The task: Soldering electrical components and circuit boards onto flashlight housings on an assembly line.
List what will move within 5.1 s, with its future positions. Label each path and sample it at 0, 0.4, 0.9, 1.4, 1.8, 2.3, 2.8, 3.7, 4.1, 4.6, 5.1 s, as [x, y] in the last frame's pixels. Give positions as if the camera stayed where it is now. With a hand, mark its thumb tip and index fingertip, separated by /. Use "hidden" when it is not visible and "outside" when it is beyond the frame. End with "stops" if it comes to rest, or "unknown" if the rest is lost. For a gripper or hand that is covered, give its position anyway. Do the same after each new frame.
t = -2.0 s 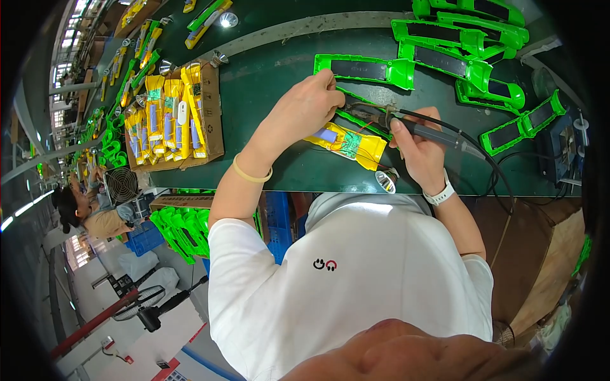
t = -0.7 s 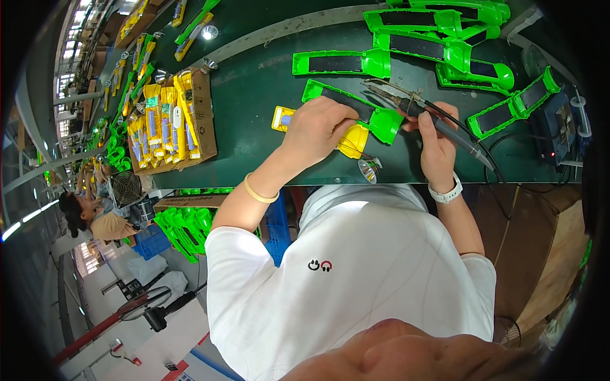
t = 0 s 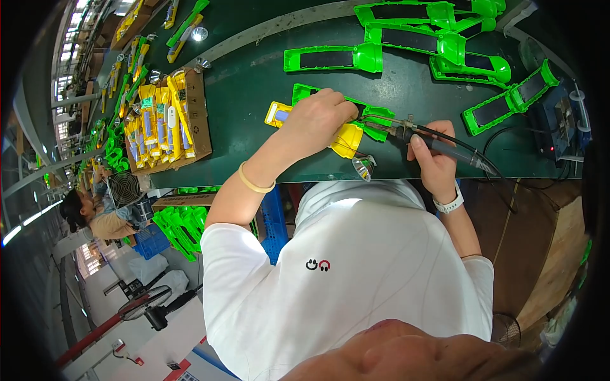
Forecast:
soldering iron: [437, 145] [447, 141] [403, 56] [431, 98] [442, 115] [446, 119] [450, 129] [450, 118] [447, 79] [462, 113] [446, 137]
green flashlight housing: [351, 108] [354, 110] [327, 118] [327, 118] [337, 109] [290, 52] outside stops
yellow flashlight housing with circuit board: [322, 130] [321, 130] [314, 132] [314, 132] [314, 132] [296, 73] [227, 12] stops
green flashlight housing: [333, 59] [333, 59] [329, 58] [360, 77] [369, 76] [378, 78] [378, 80] [369, 86] [347, 66] stops
yellow flashlight housing with circuit board: hidden hidden hidden hidden hidden hidden outside [351, 142] [344, 107] [350, 107] [354, 104]
left hand: [342, 122]/[350, 116] [341, 121]/[350, 116] [355, 120]/[356, 114] [346, 122]/[348, 117] [316, 91]/[316, 84] [284, 88]/[271, 67] outside [318, 133]/[332, 106] [309, 115]/[312, 82] [346, 112]/[345, 95] [346, 113]/[348, 108]
right hand: [412, 140]/[424, 132] [426, 134]/[435, 127] [410, 59]/[405, 46] [445, 109]/[440, 95] [444, 119]/[445, 103] [449, 124]/[449, 107] [449, 136]/[452, 118] [439, 105]/[436, 93] [447, 83]/[443, 70] [466, 113]/[470, 103] [424, 129]/[436, 122]

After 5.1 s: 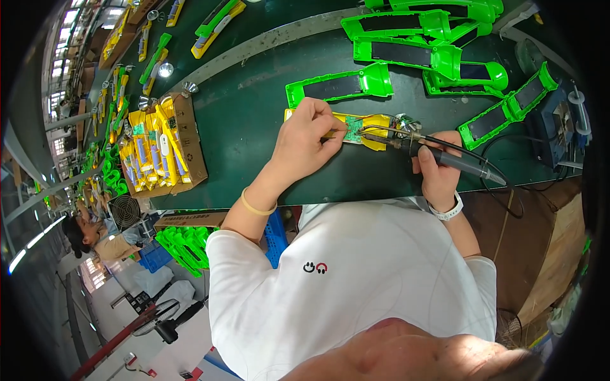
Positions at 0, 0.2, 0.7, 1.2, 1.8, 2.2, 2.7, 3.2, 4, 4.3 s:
soldering iron: [440, 156] [438, 154] [436, 152] [446, 156] [448, 161] [453, 157] [450, 154] [457, 159] [449, 159] [455, 158]
yellow flashlight housing with circuit board: [345, 128] [345, 129] [344, 128] [343, 129] [353, 136] stops
left hand: [338, 136]/[339, 131] [335, 137]/[335, 132] [338, 136]/[336, 132] [340, 135]/[340, 128] [338, 146]/[346, 139] [335, 150]/[353, 144] stops
right hand: [418, 149]/[431, 141] [412, 148]/[425, 140] [413, 146]/[426, 138] [443, 153]/[451, 142] [437, 153]/[444, 146] [442, 147]/[447, 144] [436, 146]/[442, 140] [459, 153]/[460, 146] [433, 152]/[441, 143] [446, 150]/[449, 143]

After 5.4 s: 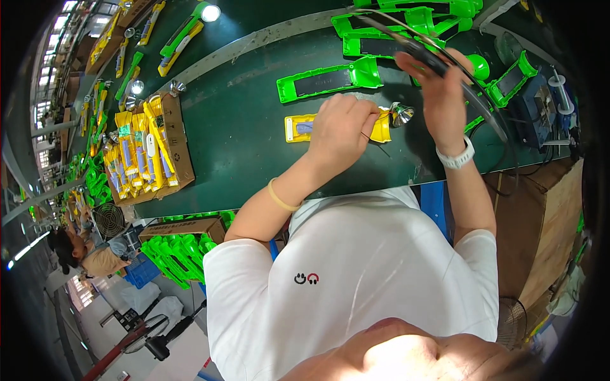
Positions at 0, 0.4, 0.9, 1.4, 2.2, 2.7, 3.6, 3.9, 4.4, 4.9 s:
soldering iron: [440, 69] [424, 90] [424, 123] [436, 117] [422, 109] [416, 108] [393, 116] [487, 91] [445, 120] [431, 110]
green flashlight housing: [329, 81] [319, 98] [322, 102] [323, 100] [334, 117] [332, 108] [330, 111] [330, 113] [331, 113] outside
yellow flashlight housing with circuit board: [338, 127] [298, 125] [298, 127] [298, 124] [311, 139] stops
green flashlight housing: [383, 47] [383, 47] [383, 47] [383, 47] [383, 47] [383, 47] [383, 47] [383, 47] [365, 83] [346, 94]
left hand: [372, 120]/[372, 107] [328, 114]/[333, 103] [329, 115]/[332, 111] [325, 112]/[326, 109] [334, 127]/[331, 118] [291, 111]/[291, 103] [294, 110]/[295, 108] [292, 111]/[292, 108] [292, 112]/[291, 109] [291, 113]/[292, 102]
right hand: [452, 68]/[436, 48] [428, 84]/[417, 71] [399, 119]/[412, 111] [416, 110]/[426, 103] [402, 102]/[407, 93] [393, 99]/[404, 92] [368, 113]/[380, 105] [497, 99]/[492, 85] [435, 106]/[431, 89] [419, 101]/[415, 90]

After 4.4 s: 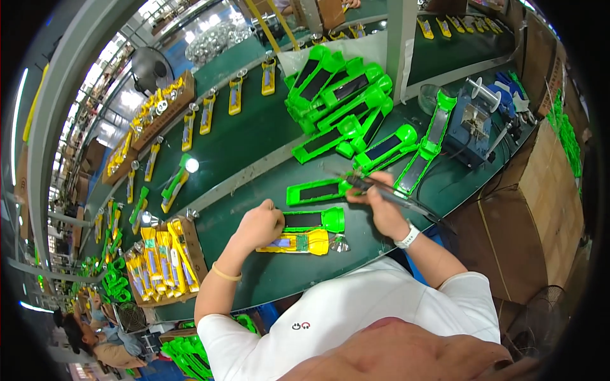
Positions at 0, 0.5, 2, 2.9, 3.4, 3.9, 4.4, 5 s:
soldering iron: [386, 193] [377, 191] [379, 202] [367, 199] [367, 205] [386, 202] [388, 203] [374, 217]
green flashlight housing: [310, 220] [228, 160] stops
green flashlight housing: [322, 191] [314, 203] [314, 196] [304, 212] stops
yellow flashlight housing with circuit board: [269, 76] [269, 76] [269, 76] [306, 239] [310, 230] stops
left hand: [280, 226]/[279, 224] [278, 226]/[277, 217] [241, 106]/[220, 104] [288, 249]/[281, 221] [292, 248]/[286, 221] [298, 248]/[293, 225] [310, 235]/[309, 231] [306, 239]/[305, 235]
right hand: [373, 187]/[370, 175] [364, 188]/[362, 182] [361, 201]/[359, 192] [350, 200]/[347, 192] [347, 208]/[345, 197] [380, 202]/[377, 192] [381, 202]/[384, 194] [358, 221]/[366, 212]

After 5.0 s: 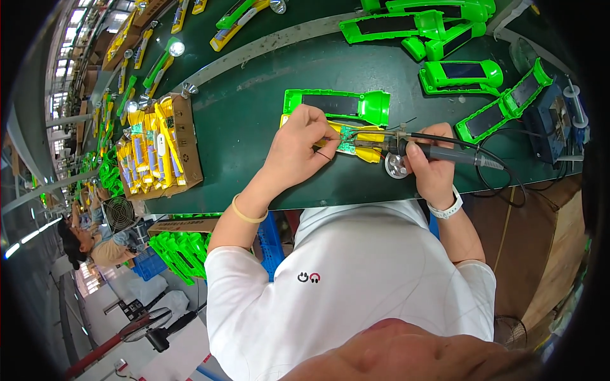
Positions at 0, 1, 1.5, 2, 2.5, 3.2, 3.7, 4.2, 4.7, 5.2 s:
soldering iron: [429, 151] [442, 158] [439, 157] [435, 157] [448, 126] [445, 115] [435, 126] [445, 116] [436, 112] [428, 119]
green flashlight housing: [336, 105] [336, 105] [336, 105] [336, 105] [336, 105] [337, 106] [337, 112] [339, 111] [344, 115] [345, 119]
yellow flashlight housing with circuit board: [338, 138] [334, 136] [336, 137] [335, 137] [337, 137] [317, 134] [314, 138] [314, 137] [318, 144] [320, 152]
left hand: [331, 145]/[331, 140] [306, 154]/[297, 148] [326, 152]/[337, 145] [328, 153]/[337, 145] [328, 150]/[338, 142] [343, 119]/[343, 114] [339, 124]/[344, 119] [341, 122]/[344, 118] [345, 134]/[346, 125] [302, 124]/[304, 119]
right hand: [407, 148]/[420, 140] [424, 151]/[436, 142] [418, 151]/[431, 143] [416, 152]/[427, 144] [463, 129]/[442, 104] [441, 104]/[437, 94] [410, 124]/[422, 116] [430, 111]/[435, 100] [421, 105]/[424, 93] [403, 118]/[417, 104]

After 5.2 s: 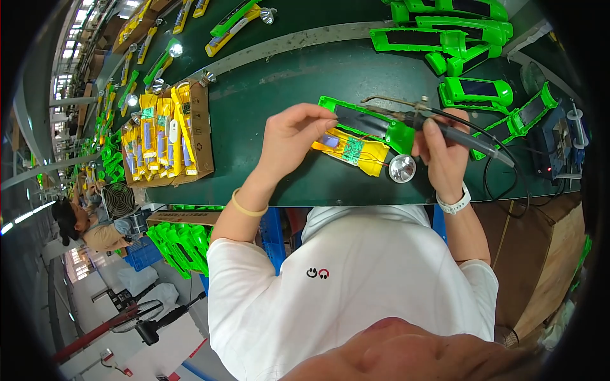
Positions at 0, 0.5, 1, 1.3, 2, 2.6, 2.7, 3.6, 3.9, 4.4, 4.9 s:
soldering iron: [446, 130] [414, 133] [480, 156] [482, 174] [488, 178] [488, 163] [491, 153] [493, 135] [480, 150] [482, 149] [494, 149]
green flashlight housing: [367, 123] [352, 120] [365, 125] [360, 125] [349, 127] [354, 134] [354, 134] outside outside stops
yellow flashlight housing with circuit board: [347, 149] [347, 149] [347, 149] [347, 149] [347, 149] [347, 149] [347, 149] [280, 1] [272, 1] stops
green flashlight housing: [495, 136] [495, 136] [495, 136] [495, 136] [480, 146] [458, 145] [452, 142] [424, 130] [413, 131] [423, 134] [437, 134]
yellow flashlight housing with circuit board: hidden hidden hidden hidden hidden hidden hidden outside outside outside [432, 171]
left hand: [328, 123]/[330, 118] [324, 123]/[326, 118] [319, 120]/[321, 115] [314, 122]/[318, 116] [306, 120]/[310, 116] [313, 117]/[316, 105] [320, 112]/[326, 97] [284, 11]/outside outside outside [390, 172]/[406, 144]
right hand: [424, 127]/[437, 115] [389, 131]/[402, 121] [490, 160]/[486, 143] [481, 181]/[485, 158] [482, 169]/[485, 146] [482, 154]/[484, 137] [487, 151]/[482, 132] [505, 156]/[499, 132] [489, 164]/[479, 136] [483, 154]/[481, 138] [502, 153]/[500, 136]

